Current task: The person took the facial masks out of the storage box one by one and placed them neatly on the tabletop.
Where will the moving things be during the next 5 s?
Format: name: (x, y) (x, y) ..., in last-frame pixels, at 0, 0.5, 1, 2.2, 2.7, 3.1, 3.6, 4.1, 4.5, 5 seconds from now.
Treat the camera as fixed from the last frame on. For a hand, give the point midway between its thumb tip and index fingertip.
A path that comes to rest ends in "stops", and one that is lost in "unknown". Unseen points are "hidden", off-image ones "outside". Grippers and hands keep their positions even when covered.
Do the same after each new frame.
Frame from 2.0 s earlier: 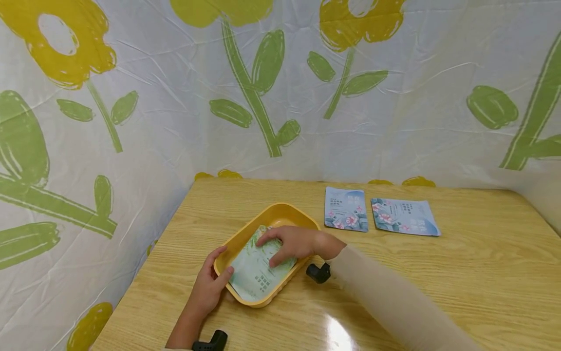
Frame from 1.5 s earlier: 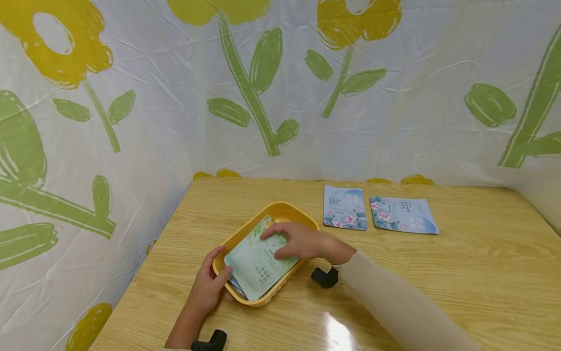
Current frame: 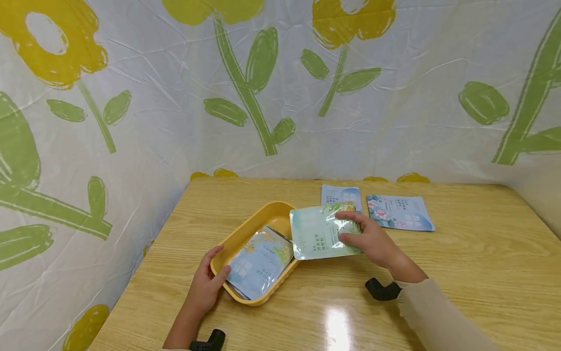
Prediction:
green facial mask packet: (325, 231) (344, 231) (357, 232) (346, 248) stops
right hand: (346, 226) (366, 225) (379, 227) (364, 244) (366, 240) (372, 239) (377, 236) (379, 233) (365, 224) (330, 224)

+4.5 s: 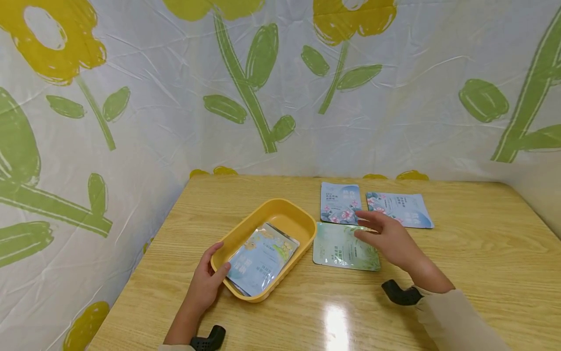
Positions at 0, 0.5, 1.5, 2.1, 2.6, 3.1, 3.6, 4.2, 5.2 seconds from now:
blue mask packet with yellow flowers: (261, 260) (261, 260) (261, 260) (260, 260) (260, 261) (257, 258) (255, 258) (261, 249) (321, 229)
right hand: (365, 222) (330, 222) (282, 237) (282, 243) (284, 244) (275, 244) (270, 254) (280, 242) (344, 226)

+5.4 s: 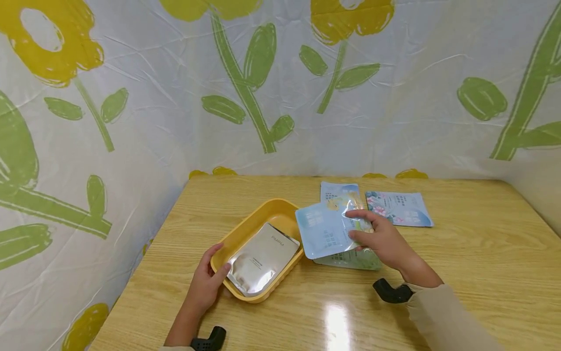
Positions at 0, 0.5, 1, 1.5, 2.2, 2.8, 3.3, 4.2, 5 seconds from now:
blue mask packet with yellow flowers: (333, 226) (366, 226) (401, 239) (415, 246) (410, 248) stops
right hand: (357, 224) (389, 226) (421, 241) (434, 246) (433, 249) (434, 245) (444, 244) (419, 227) (325, 229)

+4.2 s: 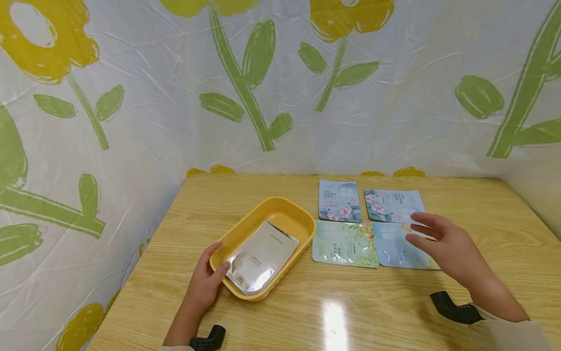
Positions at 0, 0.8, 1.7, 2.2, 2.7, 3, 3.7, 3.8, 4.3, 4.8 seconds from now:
right hand: (418, 225) (326, 227) (285, 238) (285, 239) (286, 238) (286, 239) (281, 241) (279, 241) (273, 242) (270, 248)

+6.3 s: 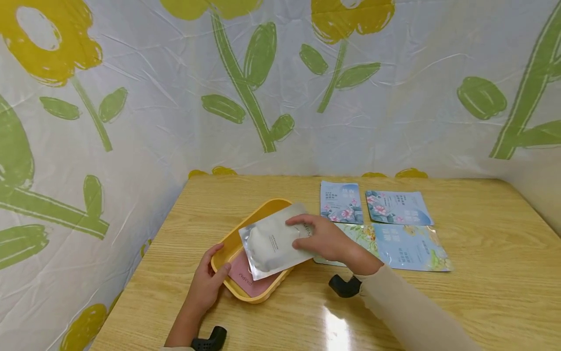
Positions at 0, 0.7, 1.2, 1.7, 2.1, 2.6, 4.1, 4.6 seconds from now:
silver facial mask packet: (279, 242) (326, 244) (359, 260) (363, 280) (357, 290) (356, 296) (349, 298) (349, 298)
right hand: (299, 235) (345, 243) (378, 260) (379, 281) (376, 291) (373, 295) (392, 264) (346, 238)

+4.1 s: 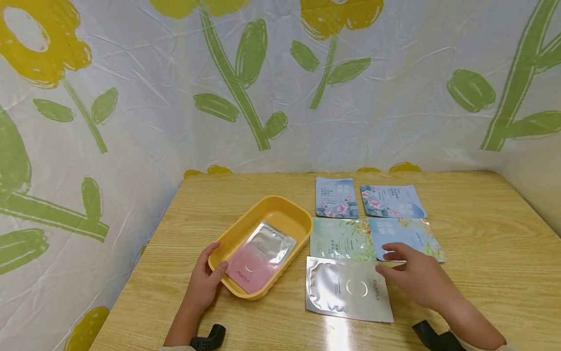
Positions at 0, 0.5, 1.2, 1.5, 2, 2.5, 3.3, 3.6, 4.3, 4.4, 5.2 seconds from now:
pink and silver facial mask packet: (260, 257) (260, 257) (260, 257) (260, 257) (260, 257) (259, 257) (256, 255) (255, 248) (310, 225) (320, 229) (415, 265)
right hand: (386, 258) (341, 233) (286, 229) (283, 232) (284, 237) (279, 238) (269, 243) (276, 233) (338, 217) (349, 220) (445, 264)

